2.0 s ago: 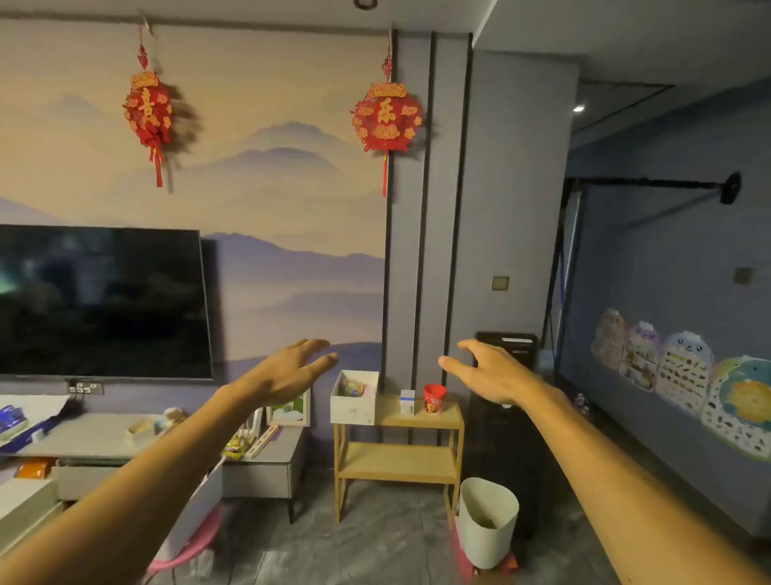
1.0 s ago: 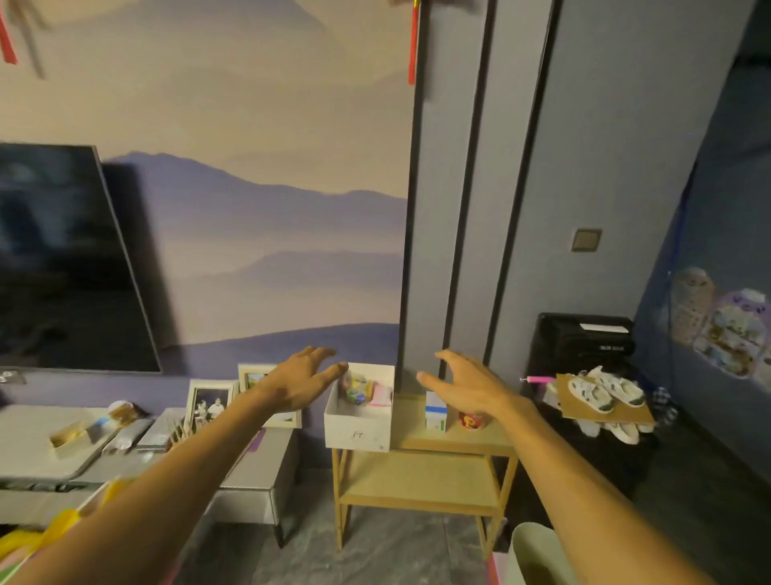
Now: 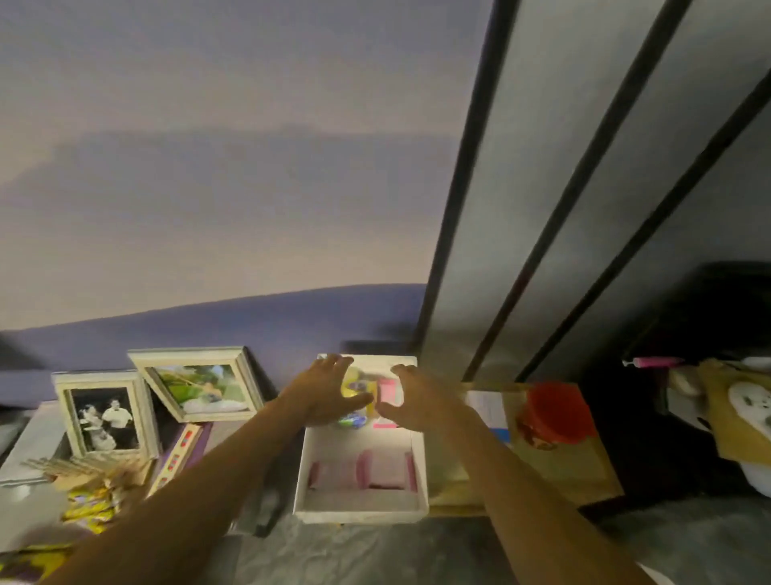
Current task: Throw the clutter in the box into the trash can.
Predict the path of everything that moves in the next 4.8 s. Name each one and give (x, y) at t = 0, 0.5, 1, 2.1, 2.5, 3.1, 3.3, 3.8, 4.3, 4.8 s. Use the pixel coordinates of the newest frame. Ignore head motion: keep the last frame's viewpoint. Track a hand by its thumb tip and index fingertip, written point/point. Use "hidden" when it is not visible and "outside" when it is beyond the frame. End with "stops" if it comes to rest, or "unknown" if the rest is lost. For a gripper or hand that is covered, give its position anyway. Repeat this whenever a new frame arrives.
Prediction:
colorful snack bag: (358, 396) (362, 400) (357, 394) (730, 460) outside outside outside outside stops
pink snack packet: (387, 400) (383, 409) (381, 400) outside outside outside outside outside outside hidden
left hand: (376, 395)/(350, 359) (363, 420)/(362, 378) (357, 397)/(353, 376) (743, 459)/(704, 418) outside outside outside outside/(722, 583) outside outside
right hand: (379, 400)/(395, 369) (379, 407)/(388, 383) (376, 395)/(379, 382) outside outside outside outside outside outside outside

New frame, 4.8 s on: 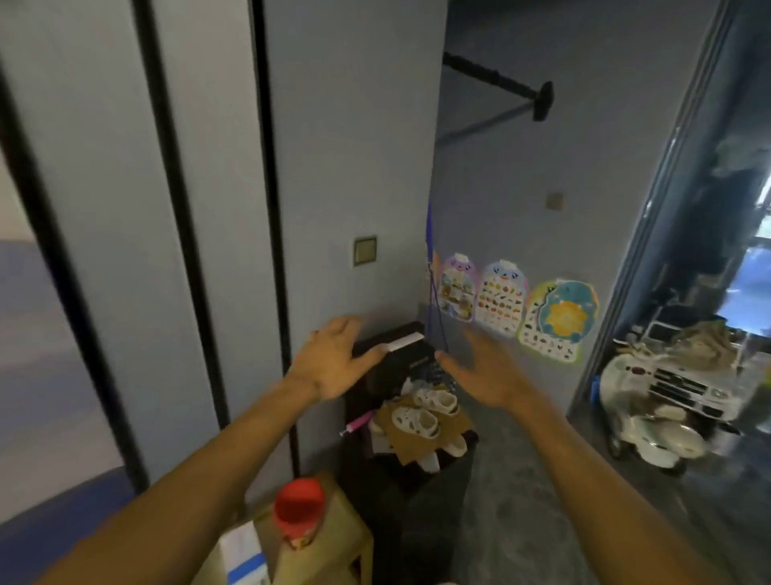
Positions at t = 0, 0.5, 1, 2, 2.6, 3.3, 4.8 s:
pink snack packet: outside outside outside outside outside (193, 398) outside
pink snack packet: outside outside outside outside (70, 528) (281, 409) outside
left hand: (383, 343)/(366, 316) (118, 437)/(88, 409) outside outside outside (203, 430)/(194, 396) outside
right hand: (437, 348)/(456, 333) (195, 437)/(230, 384) outside/(94, 528) outside (69, 566)/(82, 522) (261, 439)/(292, 401) outside

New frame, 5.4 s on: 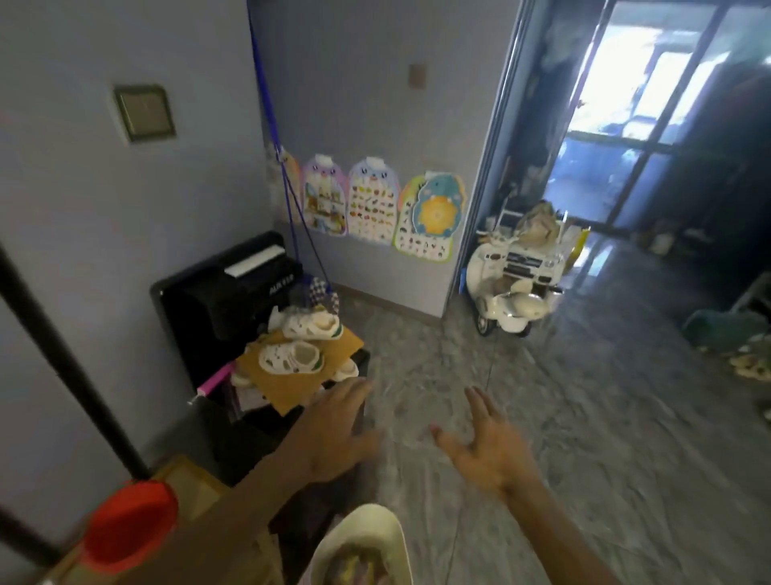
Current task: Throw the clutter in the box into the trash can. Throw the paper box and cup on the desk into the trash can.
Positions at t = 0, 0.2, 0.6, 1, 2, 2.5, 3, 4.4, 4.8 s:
small white and blue paper box: outside outside outside outside outside outside outside (354, 519) (351, 553)
red cup: (130, 526) (130, 526) (130, 526) (130, 526) (130, 526) (124, 522) (103, 466) (393, 522) (381, 560)
left hand: (386, 420)/(373, 377) (395, 325)/(373, 278) (324, 247)/(283, 213) outside (20, 564)/outside outside (59, 584)/outside (376, 548)/(339, 502) (366, 574)/(339, 527)
right hand: (431, 421)/(469, 378) (461, 328)/(504, 285) (415, 256)/(445, 209) (96, 308)/(200, 252) (73, 540)/(100, 460) (116, 575)/(129, 473) (82, 526)/(117, 414) (368, 551)/(414, 492) outside/(402, 529)

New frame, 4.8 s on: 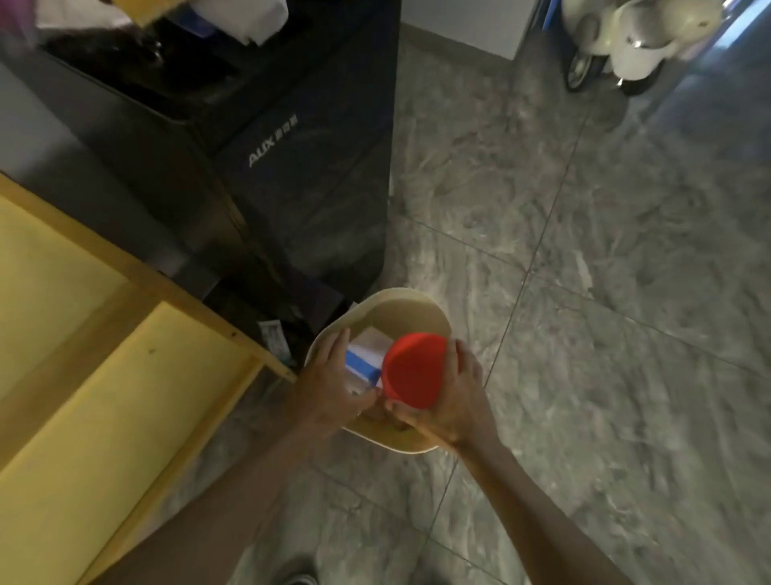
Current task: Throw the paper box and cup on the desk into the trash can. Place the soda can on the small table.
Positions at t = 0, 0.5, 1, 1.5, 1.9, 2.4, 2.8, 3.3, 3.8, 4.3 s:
small white and blue paper box: (366, 358) (350, 398) hidden hidden hidden hidden hidden hidden hidden hidden
red cup: (417, 370) (421, 408) hidden hidden hidden hidden hidden hidden hidden hidden
left hand: (391, 386)/(348, 322) (396, 318)/(350, 240) unknown
right hand: (379, 403)/(451, 329) (417, 337)/(508, 246) unknown

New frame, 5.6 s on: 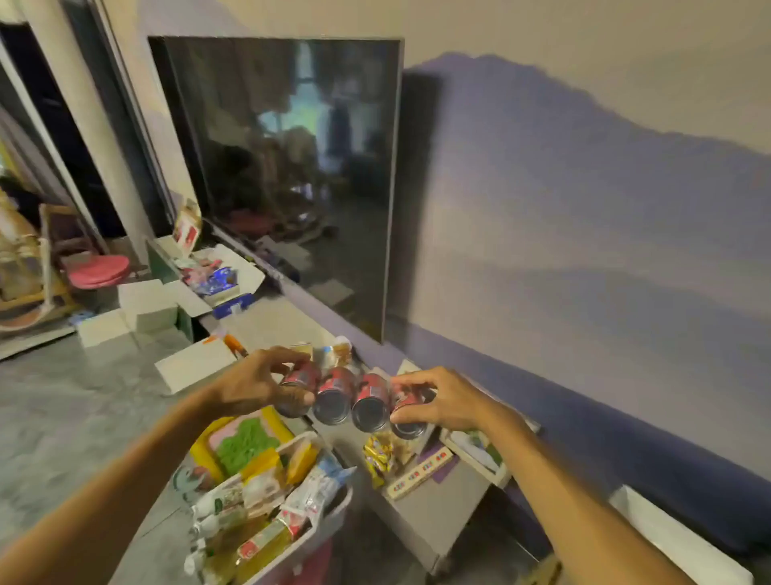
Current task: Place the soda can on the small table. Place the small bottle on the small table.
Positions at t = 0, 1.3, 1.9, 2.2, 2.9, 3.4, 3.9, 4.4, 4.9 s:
pack of red soda cans: (353, 400) outside outside outside outside stops
left hand: (315, 399)/(315, 361) outside outside outside outside outside outside (381, 523)/(304, 427) (199, 495)/(160, 481)
right hand: (391, 414)/(392, 377) outside outside outside outside outside outside (492, 512)/(499, 396) (258, 464)/(270, 412)

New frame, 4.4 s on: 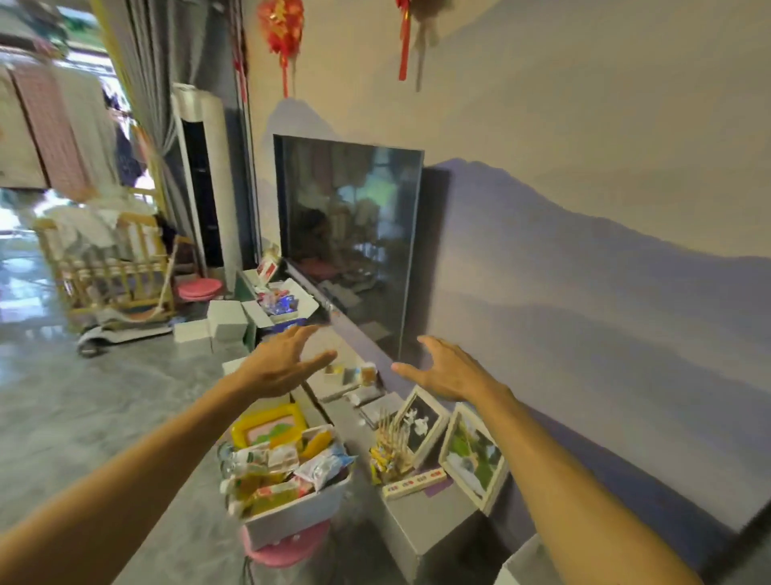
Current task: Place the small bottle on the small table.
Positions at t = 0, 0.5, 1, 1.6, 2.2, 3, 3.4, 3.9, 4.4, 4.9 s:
small white bottle with green label: (245, 469) (245, 469) (245, 469) (243, 469) (237, 440) (315, 274) (455, 331) (721, 558) outside outside
small white bottle with green label: (249, 456) (249, 456) (249, 456) (245, 463) (255, 431) (349, 276) (498, 341) outside outside outside
left hand: (338, 349)/(315, 328) (253, 378)/(231, 376) (251, 421)/(224, 437) (250, 466)/(235, 473) (248, 441)/(236, 439) (323, 275)/(321, 268) (468, 327)/(461, 323) (751, 561)/(740, 536) outside outside
right hand: (392, 365)/(421, 334) (287, 372)/(299, 355) (255, 421)/(256, 413) (250, 472)/(238, 459) (257, 441)/(252, 426) (340, 281)/(353, 266) (485, 344)/(510, 326) outside outside outside

